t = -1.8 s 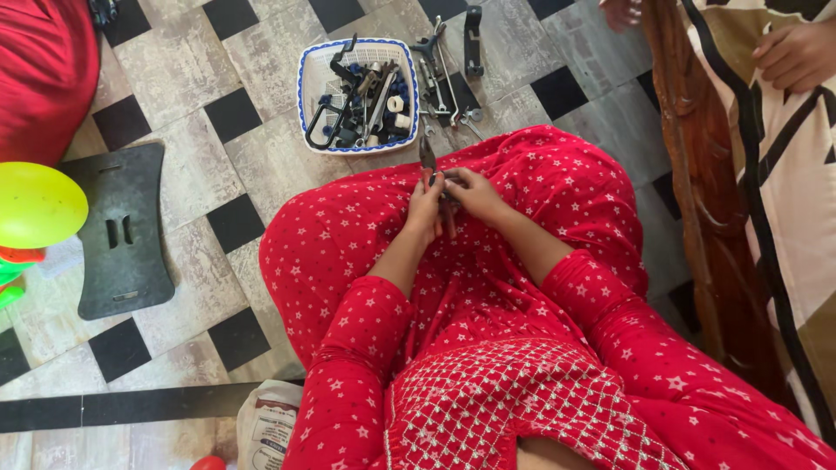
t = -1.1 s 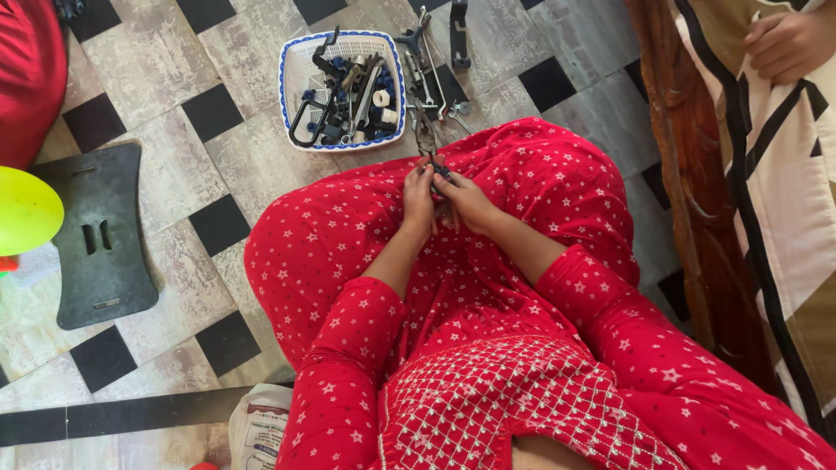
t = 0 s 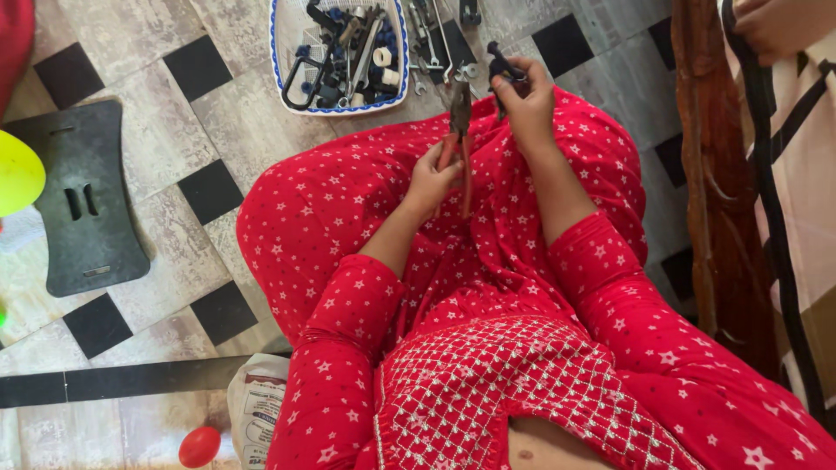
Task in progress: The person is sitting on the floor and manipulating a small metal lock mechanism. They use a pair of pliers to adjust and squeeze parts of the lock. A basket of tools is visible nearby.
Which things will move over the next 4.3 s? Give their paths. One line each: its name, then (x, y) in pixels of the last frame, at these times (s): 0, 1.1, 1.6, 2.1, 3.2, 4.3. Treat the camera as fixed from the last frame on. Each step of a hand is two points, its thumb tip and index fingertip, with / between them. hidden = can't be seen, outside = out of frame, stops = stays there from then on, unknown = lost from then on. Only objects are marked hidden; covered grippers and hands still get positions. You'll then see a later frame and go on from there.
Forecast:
red-handled pliers: (458, 138) (460, 146) (472, 154) (453, 139) (466, 147) (466, 159)
small black metal lock mechanism: (507, 74) (477, 120) (488, 94) (483, 105) (480, 92) (492, 79)
left hand: (461, 164)/(456, 139) (456, 173)/(457, 145) (464, 178)/(465, 151) (456, 168)/(451, 141) (456, 175)/(457, 143) (455, 186)/(458, 153)
right hand: (495, 80)/(503, 65) (474, 129)/(467, 116) (493, 108)/(491, 94) (487, 117)/(484, 93) (474, 116)/(487, 75) (501, 97)/(510, 80)

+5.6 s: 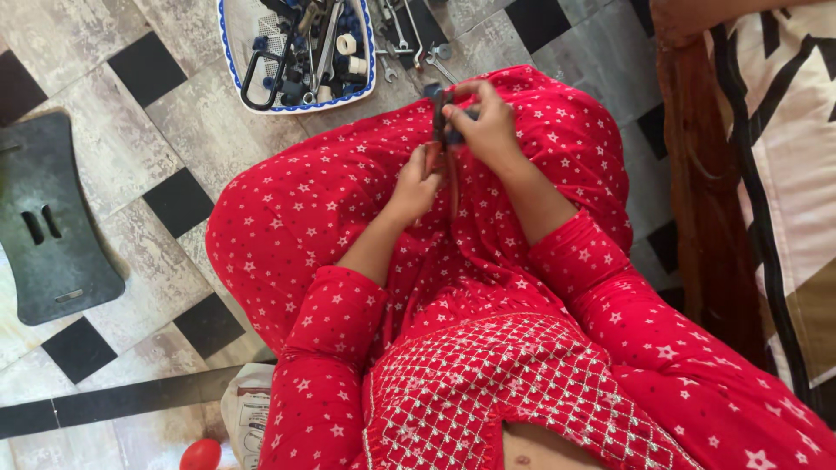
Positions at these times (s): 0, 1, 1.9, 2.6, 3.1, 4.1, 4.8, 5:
red-handled pliers: (440, 144) (435, 128) (428, 154) (416, 153) (403, 148) (424, 167) stops
small black metal lock mechanism: (451, 117) (423, 221) (423, 221) (446, 124) (467, 101) (421, 107) (444, 100) (432, 120)
left hand: (437, 172)/(435, 144) (425, 149)/(423, 125) (449, 164)/(448, 142) (422, 158)/(424, 148) (413, 149)/(411, 131) (432, 160)/(436, 159) (436, 171)/(436, 153) (436, 173)/(436, 156)
right hand: (446, 110)/(457, 92) (429, 117)/(419, 121) (441, 100)/(444, 107) (497, 55)/(483, 63) (479, 92)/(477, 77) (438, 111)/(435, 98) (452, 109)/(444, 88) (434, 123)/(429, 88)

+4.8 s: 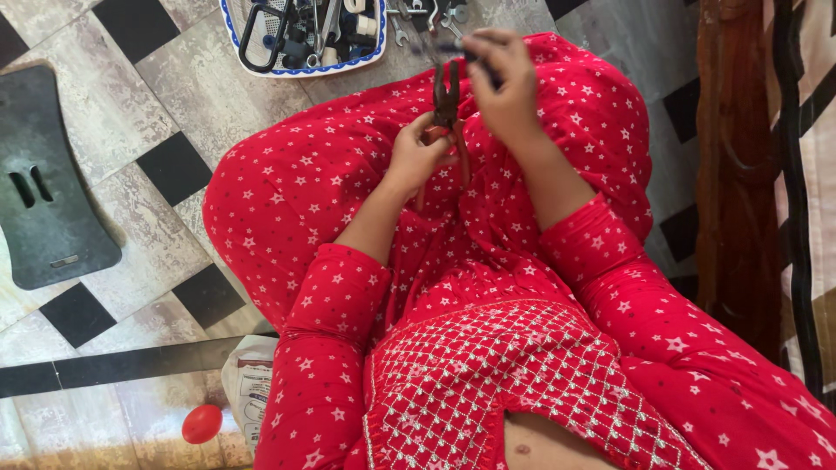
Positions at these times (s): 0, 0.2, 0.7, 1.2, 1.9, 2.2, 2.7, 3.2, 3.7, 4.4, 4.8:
small black metal lock mechanism: (473, 57) (457, 80) (450, 79) (427, 110) (428, 104) (438, 87) (422, 107) (424, 106) (424, 106) stops
left hand: (452, 136)/(452, 116) (451, 139)/(453, 119) (447, 134)/(447, 115) (442, 133)/(441, 126) (444, 125)/(441, 104) (447, 124)/(441, 96) (442, 134)/(437, 114) (446, 134)/(437, 117) (446, 135)/(437, 119) (446, 132)/(442, 104) (448, 128)/(449, 112)
right hand: (476, 67)/(469, 42) (455, 82)/(452, 41) (450, 87)/(455, 65) (435, 104)/(434, 80) (445, 85)/(444, 73) (452, 67)/(454, 56) (448, 88)/(445, 82) (446, 90)/(443, 83) (445, 91)/(443, 79) (457, 61)/(460, 57) (459, 50)/(464, 46)

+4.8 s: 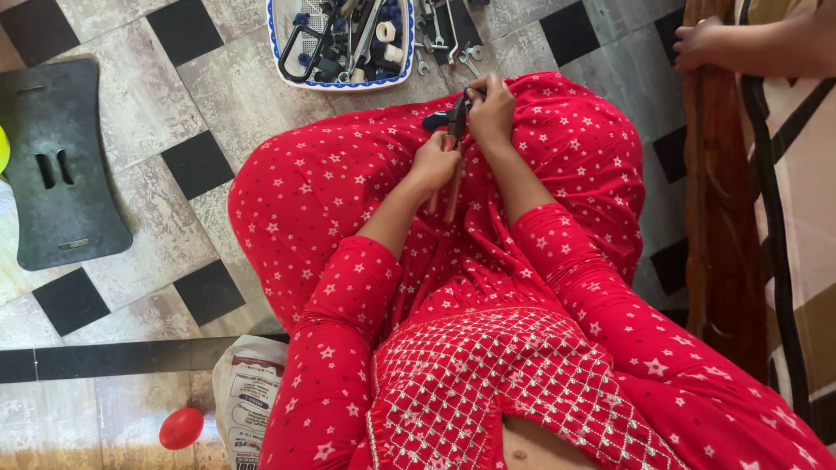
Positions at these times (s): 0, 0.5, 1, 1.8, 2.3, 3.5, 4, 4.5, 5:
red-handled pliers: (452, 148) (439, 161) (440, 163) (443, 153) (437, 159) (455, 150) stops
small black metal lock mechanism: (449, 115) (433, 118) (433, 117) (431, 113) (424, 115) (541, 54) (451, 88) (487, 110) (441, 134)
left hand: (457, 153)/(458, 141) (444, 156)/(427, 151) (448, 158)/(431, 147) (446, 158)/(440, 151) (426, 130)/(440, 145) (464, 153)/(466, 152) (461, 151)/(462, 152) (453, 148)/(454, 155) (445, 158)/(448, 155)
right hand: (470, 89)/(475, 86) (437, 121)/(446, 109) (437, 120)/(446, 103) (443, 112)/(448, 98) (432, 125)/(437, 128) (551, 47)/(568, 34) (450, 91)/(452, 76) (513, 72)/(506, 78) (440, 132)/(449, 105)

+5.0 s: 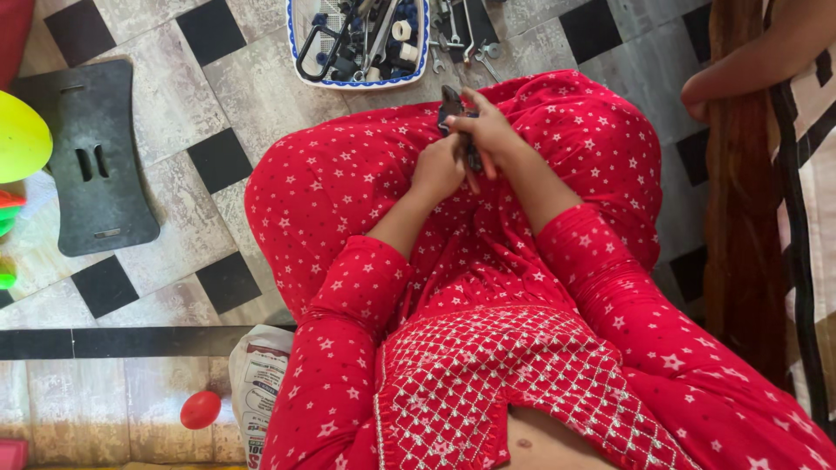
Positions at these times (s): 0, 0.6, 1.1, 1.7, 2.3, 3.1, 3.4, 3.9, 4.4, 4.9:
red-handled pliers: (464, 141) (460, 115) (475, 118) (482, 148) (464, 112) (446, 92) (484, 113) (477, 122) (426, 145) (350, 111)
small black metal lock mechanism: (456, 123) (472, 134) (522, 104) (503, 82) (535, 69) (489, 102) (464, 136) (467, 137) (433, 156) (455, 121)
left hand: (460, 148)/(463, 144) (479, 142)/(466, 114) (488, 161)/(474, 116) (489, 186)/(482, 133) (454, 158)/(431, 98) (454, 137)/(424, 102) (486, 159)/(478, 128) (440, 111)/(437, 107) (413, 111)/(427, 112) (310, 91)/(327, 83)
right hand: (455, 121)/(464, 92) (470, 84)/(460, 95) (561, 34)/(544, 40) (487, 71)/(496, 73) (552, 45)/(555, 38) (492, 76)/(473, 87) (475, 103)/(463, 95) (493, 91)/(470, 119) (430, 127)/(435, 115) (469, 85)/(463, 102)

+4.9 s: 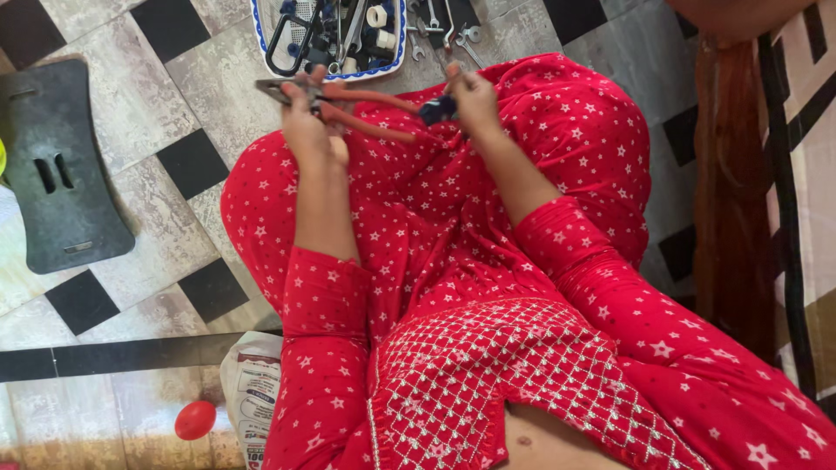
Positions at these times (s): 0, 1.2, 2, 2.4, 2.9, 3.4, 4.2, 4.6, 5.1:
red-handled pliers: (329, 103) (359, 106) (358, 99) (413, 126) (406, 129) (401, 89) (469, 139) (447, 138) (459, 140)
small black metal lock mechanism: (441, 107) (451, 115) (446, 180) (431, 144) (420, 162) (437, 133) (500, 69) (450, 91) (470, 89)
left hand: (284, 84)/(302, 74) (314, 79)/(336, 77) (315, 65)/(339, 63) (386, 75)/(406, 81) (354, 61)/(388, 74) (413, 98)/(416, 94) (464, 158)/(465, 143) (454, 143)/(455, 135) (460, 155)/(461, 139)
right hand: (454, 68)/(449, 87) (459, 82)/(455, 91) (432, 123)/(422, 137) (424, 132)/(414, 96) (425, 121)/(411, 153) (431, 111)/(429, 92) (494, 46)/(496, 42) (441, 84)/(456, 55) (479, 55)/(475, 42)

